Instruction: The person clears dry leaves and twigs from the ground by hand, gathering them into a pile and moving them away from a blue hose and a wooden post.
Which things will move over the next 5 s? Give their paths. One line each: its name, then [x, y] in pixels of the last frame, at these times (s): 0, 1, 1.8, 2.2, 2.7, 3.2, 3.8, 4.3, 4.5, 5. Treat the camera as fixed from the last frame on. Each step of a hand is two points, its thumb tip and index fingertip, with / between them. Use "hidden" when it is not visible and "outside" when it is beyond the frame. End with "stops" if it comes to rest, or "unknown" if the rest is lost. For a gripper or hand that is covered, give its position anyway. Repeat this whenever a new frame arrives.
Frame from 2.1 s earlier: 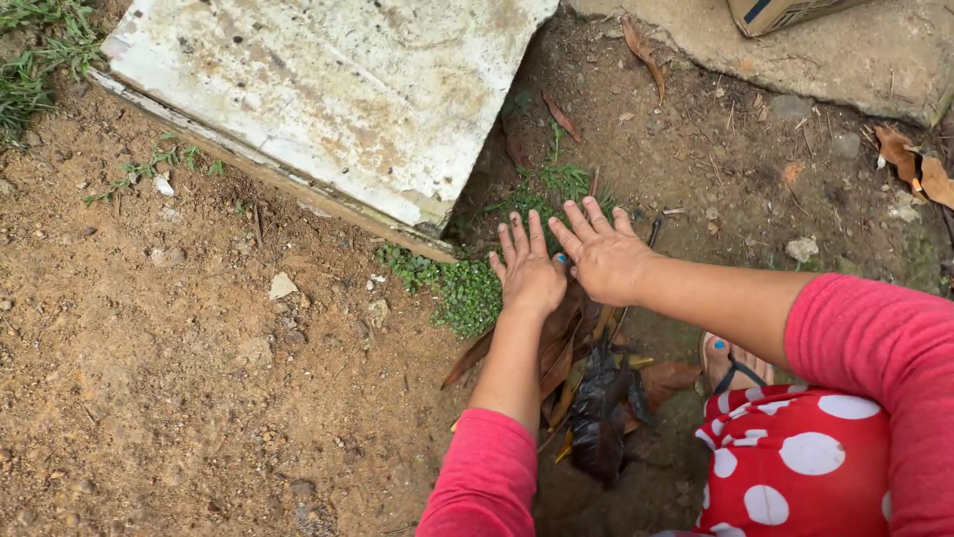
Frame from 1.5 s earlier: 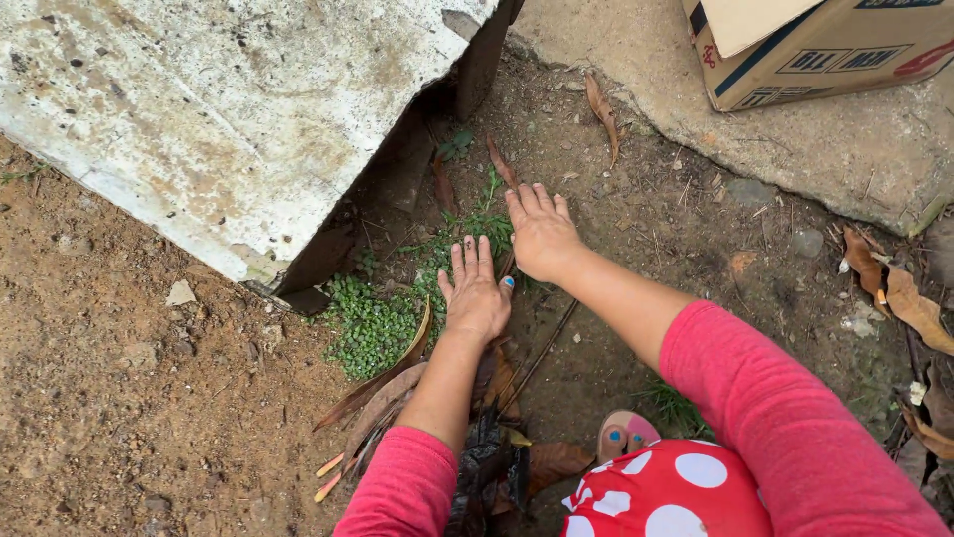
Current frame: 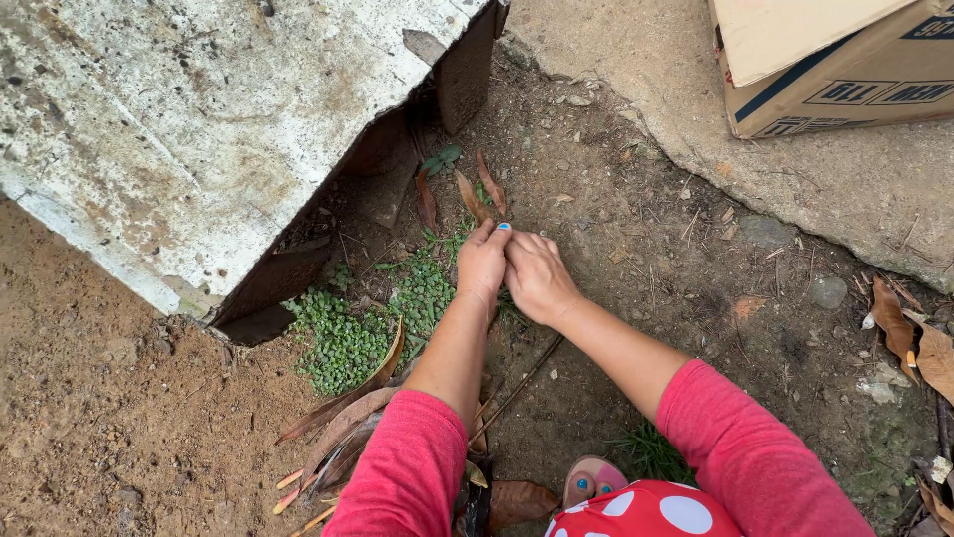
small narrow brown leaves: [473, 198] [435, 207] [388, 232] [421, 224] [433, 280] [460, 378] hidden hidden hidden hidden
left hand: [506, 224]/[493, 216] [459, 230]/[452, 226] [393, 257]/[388, 247] [410, 251]/[414, 253] [411, 321]/[408, 291] [428, 461]/[438, 437] [590, 445]/[581, 380] [759, 333]/[741, 272] [798, 302]/[780, 242] [850, 253]/[836, 201]
right hand: [507, 261]/[502, 237] [483, 232]/[489, 199] [425, 258]/[430, 223] [426, 293]/[419, 260] [428, 376]/[413, 340] [504, 475]/[495, 458] [614, 427]/[639, 366] [744, 328]/[800, 289] [777, 304]/[836, 268] [821, 262]/[868, 232]

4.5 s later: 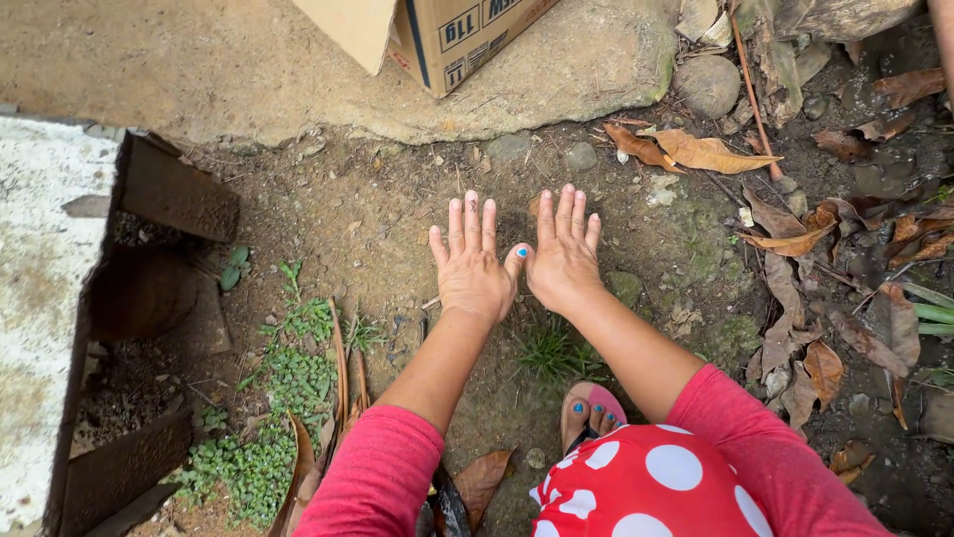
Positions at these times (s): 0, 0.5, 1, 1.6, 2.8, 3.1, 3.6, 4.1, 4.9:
left hand: [522, 246]/[485, 200] [558, 170]/[527, 129] [583, 132]/[554, 96] [603, 110]/[589, 66] [728, 155]/[753, 105] [735, 97]/[774, 46] [648, 96]/[689, 59] [633, 102]/[666, 83] [626, 109]/[651, 101]
right hand: [524, 249]/[548, 192] [551, 185]/[574, 137] [576, 141]/[598, 104] [587, 120]/[619, 86] [693, 212]/[744, 180] [694, 181]/[743, 146] [690, 130]/[734, 86] [659, 120]/[689, 87] [601, 143]/[628, 123]

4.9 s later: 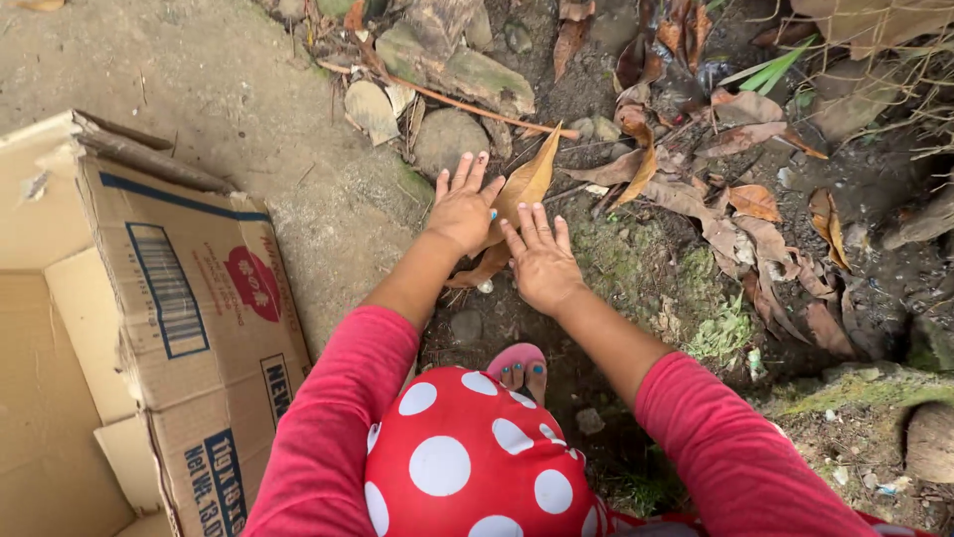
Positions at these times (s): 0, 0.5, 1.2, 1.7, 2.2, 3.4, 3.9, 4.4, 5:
large yellow-orange dry leaf: [526, 182] [526, 182] [528, 185] [553, 174] [533, 172] [552, 168] [578, 172] [609, 170] [619, 176]
rust-brown dry leaf: [480, 270] [503, 261] [533, 250] [511, 246] [517, 229] [519, 231] [525, 227] [567, 218] [587, 218]
long reddish twig: [480, 112] [480, 112] [480, 112] [480, 112] [476, 113] [412, 173] [539, 211] [569, 222] [600, 205]
left hand: [494, 213]/[498, 179] [498, 226]/[510, 203] [513, 228]/[506, 211] [528, 224]/[535, 215] [476, 146]/[480, 118] [465, 152]/[464, 158] [543, 190]/[548, 185] [538, 170]/[546, 143] [560, 159]/[560, 145]
right hand: [514, 262]/[508, 220] [493, 295]/[460, 268] [548, 256]/[546, 249] [541, 198]/[540, 193] [533, 208]/[568, 171] [535, 209]/[531, 201] [547, 202]/[546, 197] [578, 200]/[587, 189] [589, 208]/[594, 197]

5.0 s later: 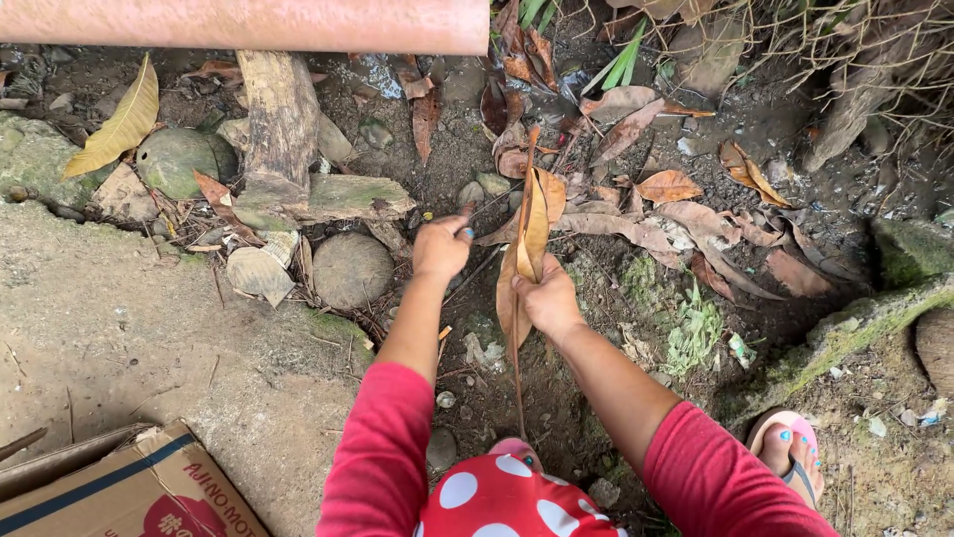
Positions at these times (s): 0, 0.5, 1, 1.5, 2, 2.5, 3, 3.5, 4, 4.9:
large yellow-orange dry leaf: [531, 231] [503, 212] [473, 213] [475, 186] [439, 195] [446, 194] hidden hidden hidden hidden
rust-brown dry leaf: [511, 303] [496, 299] [479, 303] [487, 309] [463, 302] [463, 293] hidden hidden hidden hidden
long reddish twig: [519, 283] [492, 280] [469, 276] [477, 264] [453, 283] [452, 275] [495, 276] [496, 288] [487, 269] [494, 273]
curled orange dry leaf: [552, 194] [552, 194] [553, 191] [497, 205] [456, 205] [460, 203] hidden hidden hidden hidden
long gray-brown dry leaf: [529, 215] [529, 215] [529, 215] [529, 215] [539, 207] [496, 179] [518, 168] [523, 201] [489, 189] [495, 188]
broad gray-brown dry leaf: [593, 222] [593, 222] [593, 222] [593, 222] [593, 222] [593, 222] [593, 222] [581, 220] [570, 216] [520, 209]
left hand: [469, 233]/[465, 217] [506, 230]/[510, 230] [480, 232]/[482, 223] [478, 212]/[486, 216] [457, 226]/[456, 220] [456, 223]/[453, 214] [508, 211]/[509, 210] [521, 235]/[517, 227] [500, 226]/[494, 222] [521, 228]/[510, 226]
right hand: [515, 278]/[515, 264] [501, 267]/[505, 260] [523, 247]/[547, 214] [490, 269]/[485, 252] [514, 263]/[504, 224] [500, 262]/[503, 247] [506, 271]/[511, 244] [600, 271]/[599, 258] [574, 254]/[588, 222] [521, 279]/[518, 267]

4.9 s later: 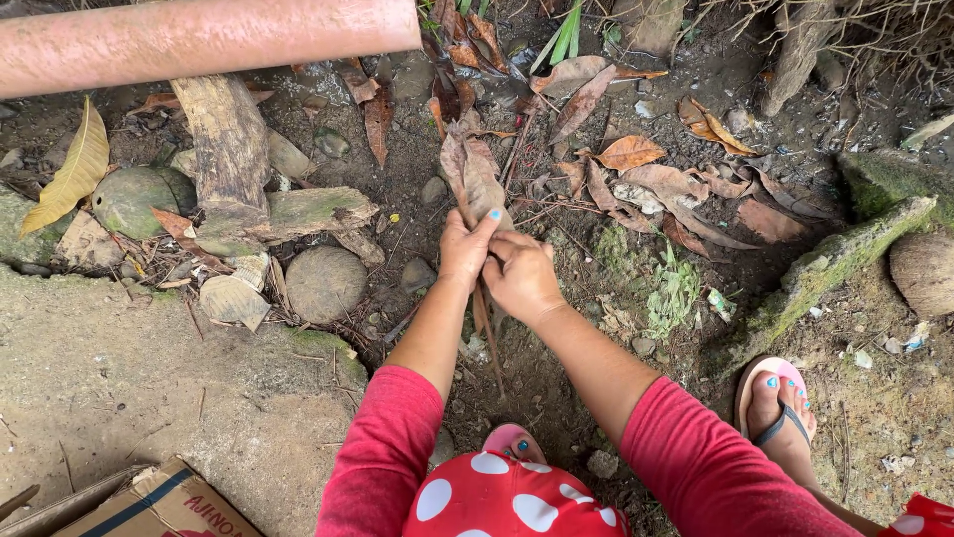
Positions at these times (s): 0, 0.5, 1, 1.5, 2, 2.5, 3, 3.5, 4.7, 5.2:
long reddish twig: [470, 261] [458, 264] [459, 264] [469, 265] [460, 248] [441, 243] [435, 243] [463, 247] [426, 255] [439, 250]
long gray-brown dry leaf: [464, 179] [446, 185] [443, 183] [457, 176] [461, 159] [450, 149] [433, 158] [452, 163] [414, 181] [430, 177]
broad gray-brown dry leaf: [486, 194] [485, 242] [486, 242] [485, 198] [493, 218] [478, 203] [466, 208] [487, 223] [453, 223] [466, 219]
slender pinkish-brown dry leaf: [610, 198] [610, 198] [610, 198] [610, 198] [610, 198] [610, 198] [610, 198] [610, 198] [610, 198] [580, 185]
left hand: [490, 213]/[480, 213] [467, 229]/[460, 217] [468, 230]/[463, 218] [481, 216]/[479, 210] [479, 212]/[473, 206] [464, 206]/[456, 205] [454, 213]/[446, 212] [482, 220]/[475, 201] [452, 227]/[438, 210] [464, 228]/[454, 210]
right hand: [495, 263]/[491, 252] [545, 246]/[548, 225] [529, 222]/[517, 212] [487, 236]/[490, 218] [553, 236]/[549, 225] [559, 225]/[550, 205] [549, 214]/[544, 210] [480, 206]/[486, 198] [517, 234]/[511, 207] [589, 214]/[586, 207]

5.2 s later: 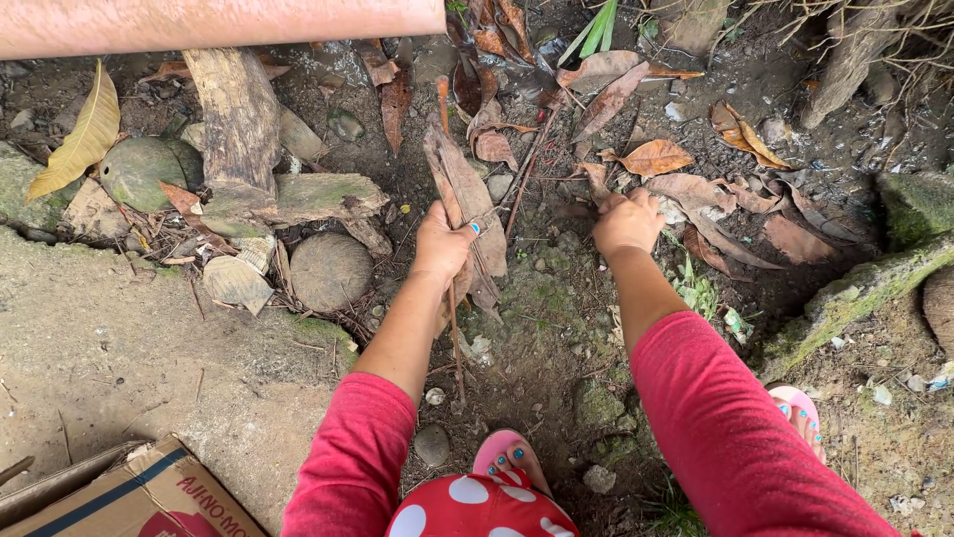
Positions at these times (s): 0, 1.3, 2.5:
long reddish twig: [450, 246] [504, 244] [605, 268]
long gray-brown dry leaf: [446, 172] [522, 171] [615, 174]
broad gray-brown dry leaf: [480, 216] [520, 272] [639, 256]
slender pinkish-brown dry leaf: [602, 191] [594, 217] [756, 217]
left hand: [478, 225]/[469, 206] [539, 224]/[532, 216] [638, 242]/[618, 235]
right hand: [608, 217]/[605, 209] [544, 237]/[549, 229] [721, 289]/[691, 267]

